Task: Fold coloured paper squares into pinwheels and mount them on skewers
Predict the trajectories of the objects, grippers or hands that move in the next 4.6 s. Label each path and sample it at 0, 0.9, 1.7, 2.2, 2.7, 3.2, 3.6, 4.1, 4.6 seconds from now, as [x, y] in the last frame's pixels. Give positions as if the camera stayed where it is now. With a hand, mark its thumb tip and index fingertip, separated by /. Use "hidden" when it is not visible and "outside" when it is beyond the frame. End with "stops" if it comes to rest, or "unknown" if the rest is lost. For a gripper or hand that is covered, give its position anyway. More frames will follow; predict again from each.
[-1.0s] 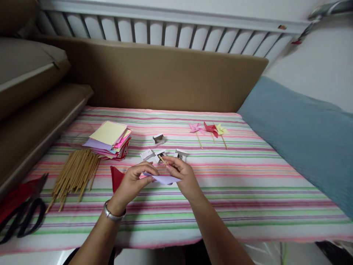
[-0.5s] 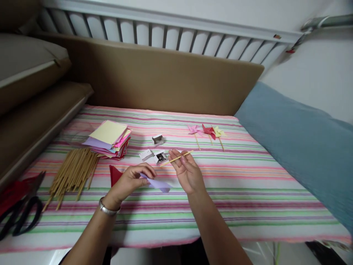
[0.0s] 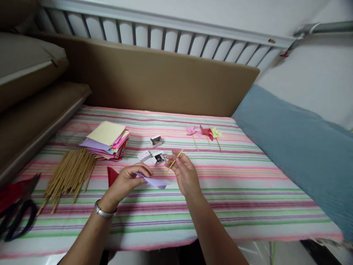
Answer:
purple paper pinwheel: [154, 182] [157, 176] [156, 176] [156, 175] [155, 175] [153, 172] [151, 168] stops
wooden skewer: [173, 163] [154, 168] [154, 168] [153, 167] [151, 167] [156, 174] [159, 179] [163, 186] hidden
left hand: [150, 179]/[151, 179] [151, 171]/[152, 170] [150, 171]/[150, 170] [150, 171]/[150, 170] [150, 171]/[147, 171] [148, 170]/[147, 166] [148, 168]/[145, 165] [149, 167]/[147, 161] [149, 169]/[148, 163]
right hand: [175, 158]/[174, 153] [157, 174]/[156, 171] [156, 174]/[156, 173] [159, 177]/[155, 173] [158, 174]/[154, 173] [156, 174]/[152, 172] stops

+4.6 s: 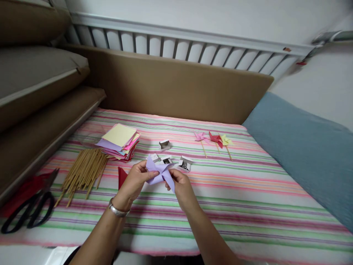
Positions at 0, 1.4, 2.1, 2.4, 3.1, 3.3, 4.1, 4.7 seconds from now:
purple paper pinwheel: [161, 172] [161, 175] [155, 177] [158, 179] [162, 187] [163, 186] [167, 180] [167, 180]
wooden skewer: hidden [178, 175] [187, 167] [177, 165] [175, 168] [172, 170] [166, 173] [165, 173]
left hand: [159, 172]/[158, 166] [165, 176]/[162, 175] [154, 176]/[152, 174] [158, 178]/[157, 177] [162, 186]/[161, 186] [164, 185]/[163, 185] [161, 178]/[164, 175] [161, 177]/[162, 176]
right hand: [164, 177]/[163, 176] [163, 177]/[164, 174] [186, 160]/[178, 164] [184, 169]/[177, 162] [173, 171]/[169, 167] [175, 169]/[166, 171] [169, 176]/[165, 172] [169, 179]/[165, 174]

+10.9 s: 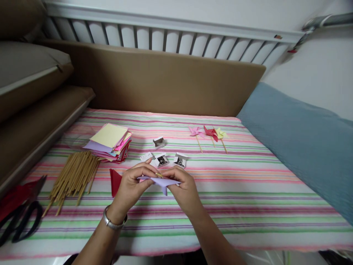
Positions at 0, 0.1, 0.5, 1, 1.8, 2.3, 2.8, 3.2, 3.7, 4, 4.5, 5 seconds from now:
purple paper pinwheel: [162, 183] [162, 182] [162, 181] [162, 182] [162, 184] [162, 185] [162, 186] [161, 185] [150, 169] [145, 164] [139, 164] [159, 177]
wooden skewer: [161, 175] [160, 175] [159, 174] [158, 175] [158, 176] [158, 177] [157, 178] [156, 177] [160, 176] [156, 178] [147, 179] [191, 158]
left hand: [157, 179]/[158, 179] [157, 178]/[158, 179] [157, 177]/[157, 178] [157, 178]/[156, 179] [158, 180]/[155, 181] [158, 182]/[155, 183] [157, 182]/[155, 183] [156, 182]/[153, 184] [147, 169]/[142, 163] [140, 164]/[136, 156] [142, 164]/[139, 154] [138, 158]/[134, 151]
right hand: [168, 181]/[160, 176] [167, 182]/[160, 176] [166, 179]/[160, 177] [165, 180]/[158, 176] [165, 182]/[158, 177] [164, 182]/[158, 179] [164, 183]/[157, 180] [163, 183]/[156, 180] [164, 179]/[160, 177] [160, 184]/[160, 186] [160, 183]/[160, 184] [190, 164]/[191, 165]

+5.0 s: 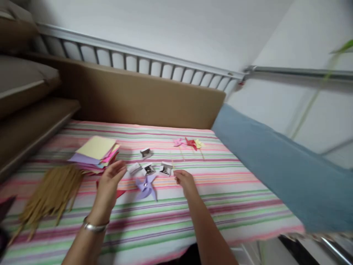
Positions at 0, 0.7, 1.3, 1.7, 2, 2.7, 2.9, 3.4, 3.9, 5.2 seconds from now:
purple paper pinwheel: [147, 188] [147, 188] [147, 188] [147, 188] [147, 188] [143, 191] [145, 192] [144, 191] [140, 181] [140, 181]
wooden skewer: [173, 166] [140, 184] [127, 179] [138, 176] [168, 171] [154, 180] [154, 181] [154, 180] [155, 178] [161, 179]
left hand: [125, 168]/[121, 162] [137, 178]/[140, 174] [123, 173]/[121, 175] [132, 173]/[128, 177] [140, 178]/[138, 175] [139, 187]/[141, 180] [143, 192]/[145, 180] [145, 194]/[144, 192] [139, 181]/[139, 177] [140, 182]/[140, 180]
right hand: [172, 172]/[173, 173] [145, 197]/[146, 199] [136, 194]/[134, 196] [151, 178]/[149, 177] [173, 166]/[173, 169] [147, 184]/[151, 189] [146, 185]/[149, 189] [146, 182]/[146, 186] [143, 183]/[146, 171] [150, 178]/[148, 178]

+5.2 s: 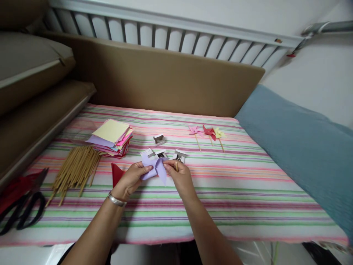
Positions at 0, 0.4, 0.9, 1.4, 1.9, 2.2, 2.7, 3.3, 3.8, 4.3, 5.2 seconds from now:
purple paper pinwheel: [154, 166] [156, 168] [156, 173] [154, 174] [154, 173] [154, 172] [155, 174] [156, 173] [153, 167] [153, 167] [153, 170]
wooden skewer: [177, 166] [174, 167] [171, 170] [168, 172] [169, 173] [168, 173] [168, 171] [166, 170] [168, 169] [176, 167] [167, 171]
left hand: [154, 167]/[155, 166] [156, 169]/[156, 166] [156, 173]/[157, 169] [155, 173]/[155, 173] [154, 172]/[155, 172] [154, 173]/[154, 174] [157, 176]/[157, 173] [161, 176]/[159, 173] [155, 168]/[155, 165] [153, 168]/[154, 166] [153, 172]/[155, 170]
right hand: [165, 164]/[163, 164] [163, 166]/[161, 166] [163, 170]/[158, 166] [160, 174]/[158, 173] [163, 173]/[157, 170] [164, 175]/[158, 176] [164, 174]/[160, 175] [164, 171]/[162, 176] [162, 168]/[159, 167] [164, 166]/[162, 165] [160, 173]/[159, 175]

